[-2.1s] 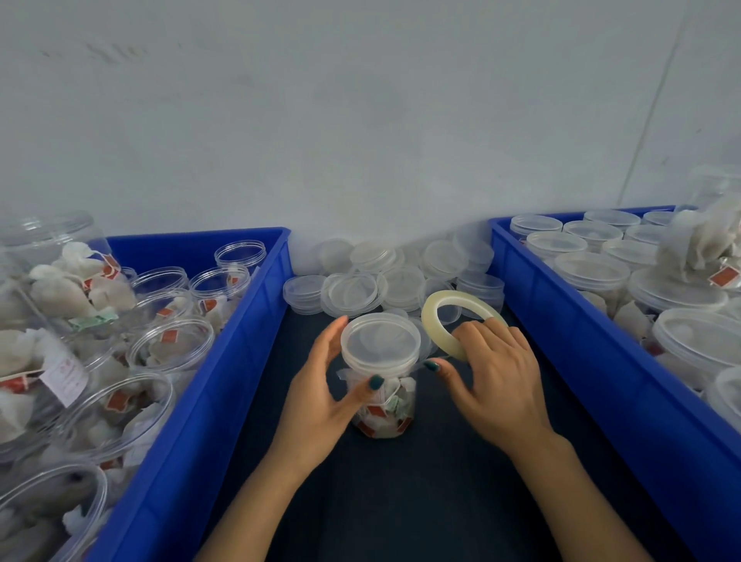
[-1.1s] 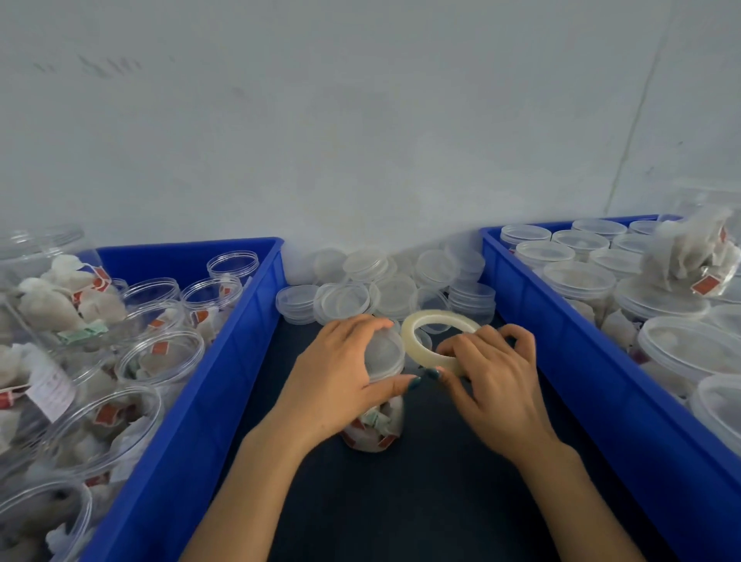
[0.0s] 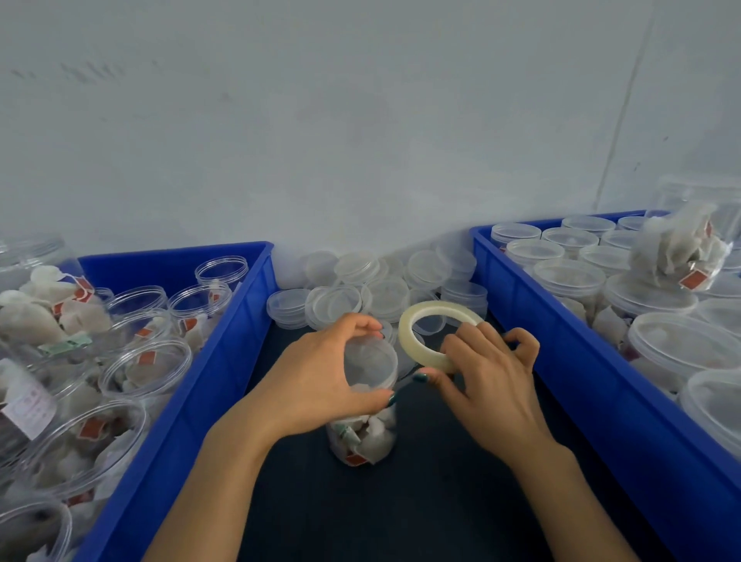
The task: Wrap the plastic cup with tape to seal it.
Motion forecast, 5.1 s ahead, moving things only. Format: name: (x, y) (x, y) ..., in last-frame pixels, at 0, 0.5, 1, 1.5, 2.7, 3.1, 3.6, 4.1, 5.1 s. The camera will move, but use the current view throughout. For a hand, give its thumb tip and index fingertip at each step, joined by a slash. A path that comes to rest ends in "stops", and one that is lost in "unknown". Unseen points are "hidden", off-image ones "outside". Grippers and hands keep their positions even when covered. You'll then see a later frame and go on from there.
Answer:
left hand: (397, 401)/(388, 324) (422, 395)/(403, 350) (391, 395)/(368, 318) (384, 407)/(370, 328) (386, 414)/(389, 330) (414, 392)/(398, 334) (394, 418)/(406, 335) (416, 391)/(406, 344) (422, 377)/(404, 340)
right hand: (427, 361)/(446, 373) (414, 371)/(431, 375) (417, 371)/(437, 372) (415, 367)/(435, 373) (428, 380)/(432, 376) (435, 368)/(441, 385) (419, 366)/(440, 374) (422, 368)/(440, 374) (427, 344)/(423, 360)

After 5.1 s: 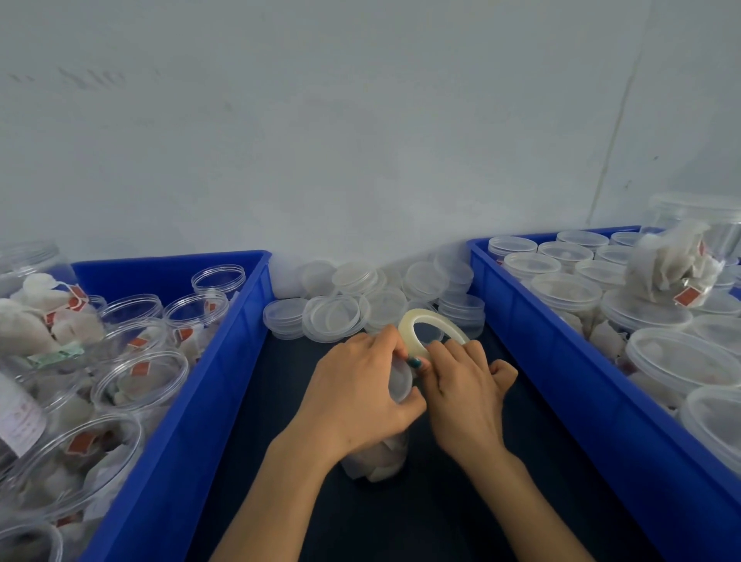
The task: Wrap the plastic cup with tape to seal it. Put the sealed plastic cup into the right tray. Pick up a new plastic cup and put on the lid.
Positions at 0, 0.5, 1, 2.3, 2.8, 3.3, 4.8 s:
roll of clear tape: (434, 337) (413, 322) (452, 394) stops
clear plastic cup of tea bags: (144, 395) (144, 395) (144, 395) (144, 395) (144, 395) (144, 395) (151, 333)
left hand: (424, 391)/(406, 353) (431, 409)/(412, 373) (400, 346)/(406, 361) unknown
right hand: (428, 358)/(423, 373) (416, 334)/(417, 360) (425, 412)/(428, 406) unknown

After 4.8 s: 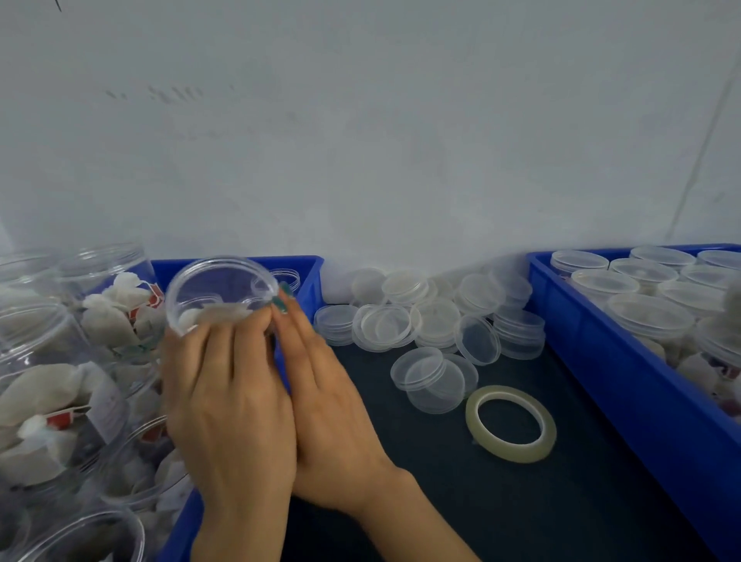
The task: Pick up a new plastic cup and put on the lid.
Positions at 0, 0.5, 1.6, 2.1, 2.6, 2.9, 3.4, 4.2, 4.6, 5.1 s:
clear plastic cup of tea bags: (226, 336) (408, 411) (418, 421) (434, 415) (436, 415) (439, 413) (432, 423) (441, 418) (461, 475) (434, 421)
translucent round plastic lid: (417, 367) hidden (447, 343) (432, 381) (427, 382) (421, 383) (410, 387) (422, 383) (421, 396) (415, 390)
left hand: (251, 338)/(243, 320) (437, 404)/(426, 378) (468, 422)/(380, 336) (460, 404)/(419, 347) (462, 409)/(438, 351) (455, 408)/(422, 337) (434, 380)/(418, 356) (435, 378)/(425, 343) (439, 400)/(451, 359) (455, 410)/(424, 343)
right hand: (241, 409)/(279, 304) (378, 436)/(431, 348) (445, 363)/(438, 325) (419, 446)/(439, 346) (415, 451)/(439, 364) (412, 461)/(441, 357) (408, 465)/(437, 367) (422, 457)/(441, 366) (460, 454)/(413, 440) (402, 468)/(429, 358)

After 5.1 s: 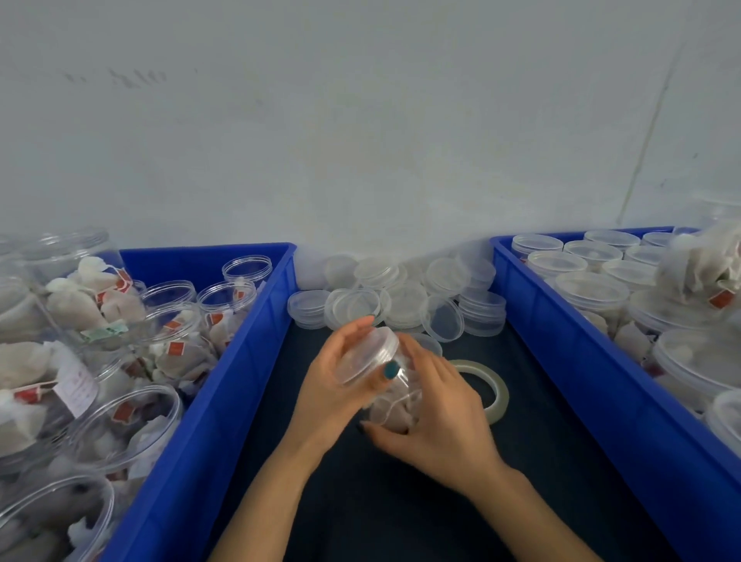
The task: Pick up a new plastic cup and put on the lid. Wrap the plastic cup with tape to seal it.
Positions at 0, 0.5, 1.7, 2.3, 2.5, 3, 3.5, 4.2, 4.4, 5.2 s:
roll of clear tape: (472, 392) (472, 392) (445, 335) (453, 335) (454, 338) (478, 339) (471, 344) (466, 361) (467, 361) (471, 328)
clear plastic cup of tea bags: (389, 386) (383, 403) (395, 390) (395, 390) (395, 390) (395, 390) (395, 390) (394, 384) (398, 384) (409, 400)
translucent round plastic lid: (368, 356) (374, 359) (389, 349) (389, 349) (389, 349) (389, 349) (389, 349) (395, 350) (398, 350) (411, 363)
left hand: (403, 372)/(381, 317) (411, 374)/(387, 328) (401, 348)/(394, 351) (419, 356)/(403, 357) (403, 351)/(389, 360) (369, 383)/(357, 393) (360, 377)/(346, 386) (356, 354)/(368, 336) (403, 326)/(393, 303) (435, 400)/(428, 316)
right hand: (360, 429)/(387, 331) (415, 432)/(412, 350) (438, 372)/(433, 355) (435, 370)/(436, 363) (438, 368)/(442, 359) (462, 355)/(492, 360) (450, 356)/(482, 362) (449, 354)/(477, 373) (448, 353)/(477, 376) (452, 357)/(475, 364)

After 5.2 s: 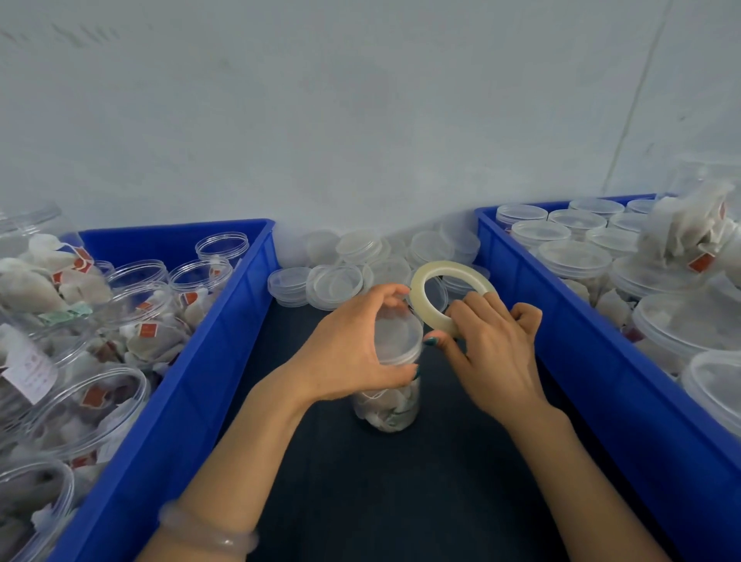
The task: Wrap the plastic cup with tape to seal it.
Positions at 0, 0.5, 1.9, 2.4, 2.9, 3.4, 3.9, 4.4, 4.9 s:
roll of clear tape: (452, 299) (451, 304) (435, 320) (428, 318) (429, 323) (435, 319) (434, 308) (438, 307) (430, 312)
clear plastic cup of tea bags: (387, 373) (384, 377) (375, 383) (370, 385) stops
translucent round plastic lid: (387, 335) (384, 336) (375, 341) (372, 344) (369, 342) (372, 339) (368, 346) (373, 345) (366, 341)
left hand: (415, 372)/(407, 288) (417, 371)/(401, 284) (412, 381)/(403, 316) (393, 396)/(397, 291) (384, 385)/(369, 324) (424, 376)/(392, 312) (386, 402)/(389, 276) (418, 377)/(409, 282) (435, 365)/(396, 310)
right hand: (432, 329)/(456, 336) (441, 332)/(455, 345) (419, 344)/(441, 352) (405, 342)/(435, 346) (421, 342)/(439, 347) (420, 342)/(439, 344) (416, 338)/(446, 349) (423, 338)/(439, 342) (434, 344)/(428, 343)

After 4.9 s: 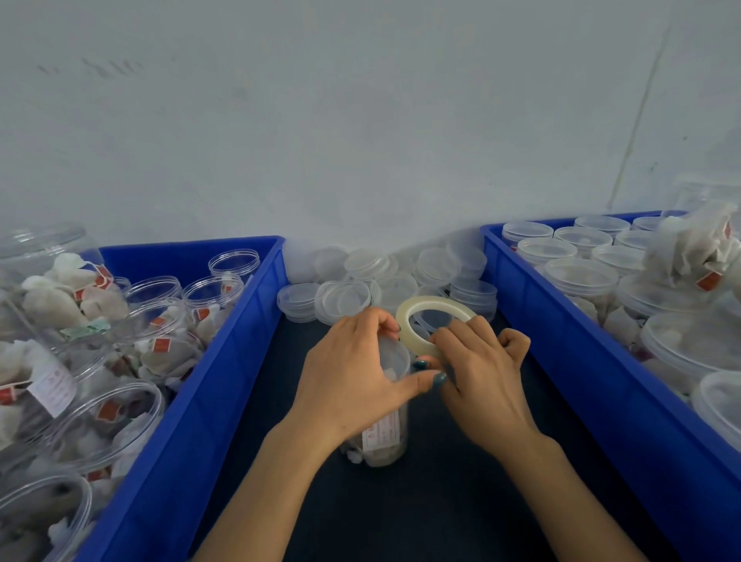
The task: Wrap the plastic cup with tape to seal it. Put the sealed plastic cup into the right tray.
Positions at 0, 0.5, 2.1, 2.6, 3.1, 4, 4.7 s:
roll of clear tape: (438, 329) (438, 315) (448, 383) stops
clear plastic cup of tea bags: (375, 402) (371, 401) (382, 390) (701, 252) outside hidden hidden
translucent round plastic lid: (375, 359) (372, 356) (384, 351) (710, 202) hidden hidden hidden
clear plastic cup of tea bags: (105, 440) (105, 440) (105, 440) (105, 440) (105, 440) (108, 441) (100, 393)
left hand: (444, 383)/(404, 327) (416, 364)/(388, 333) (348, 349)/(372, 352) (363, 370)/(385, 374) (361, 372)/(383, 379) (116, 421)/(118, 378) (93, 356)/(100, 328)
right hand: (441, 361)/(436, 361) (428, 348)/(428, 348) (365, 404)/(419, 314) (621, 220)/outside outside (122, 472)/(119, 399) (110, 387)/(119, 348)

